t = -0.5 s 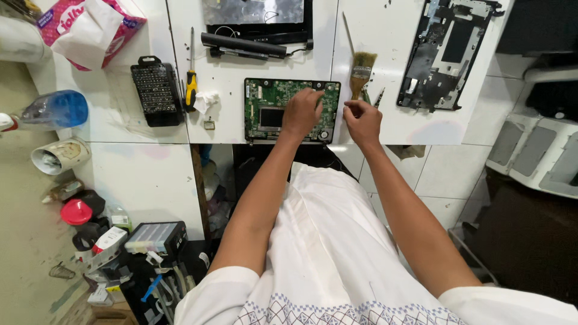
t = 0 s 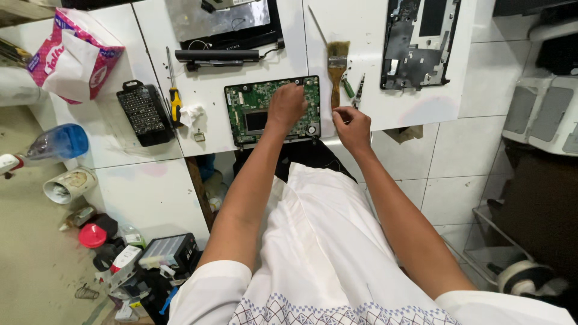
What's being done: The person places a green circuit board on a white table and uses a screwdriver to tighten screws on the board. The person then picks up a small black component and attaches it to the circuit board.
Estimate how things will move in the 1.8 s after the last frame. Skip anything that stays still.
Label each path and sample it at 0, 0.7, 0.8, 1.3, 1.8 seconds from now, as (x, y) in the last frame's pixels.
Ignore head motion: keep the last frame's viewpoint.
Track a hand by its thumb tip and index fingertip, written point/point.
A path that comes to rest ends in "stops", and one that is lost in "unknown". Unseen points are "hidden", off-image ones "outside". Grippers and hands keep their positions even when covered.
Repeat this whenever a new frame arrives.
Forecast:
small silver and black precision screwdriver: (359, 94) (357, 100) (357, 101) (321, 110) (321, 108)
left hand: (302, 99)/(298, 99) (310, 96)/(298, 101) (306, 91)/(299, 101) (292, 113)/(288, 107) (292, 113)/(288, 110)
right hand: (335, 113)/(333, 109) (345, 120)/(359, 113) (353, 117)/(359, 113) (329, 117)/(328, 111) (329, 113)/(328, 107)

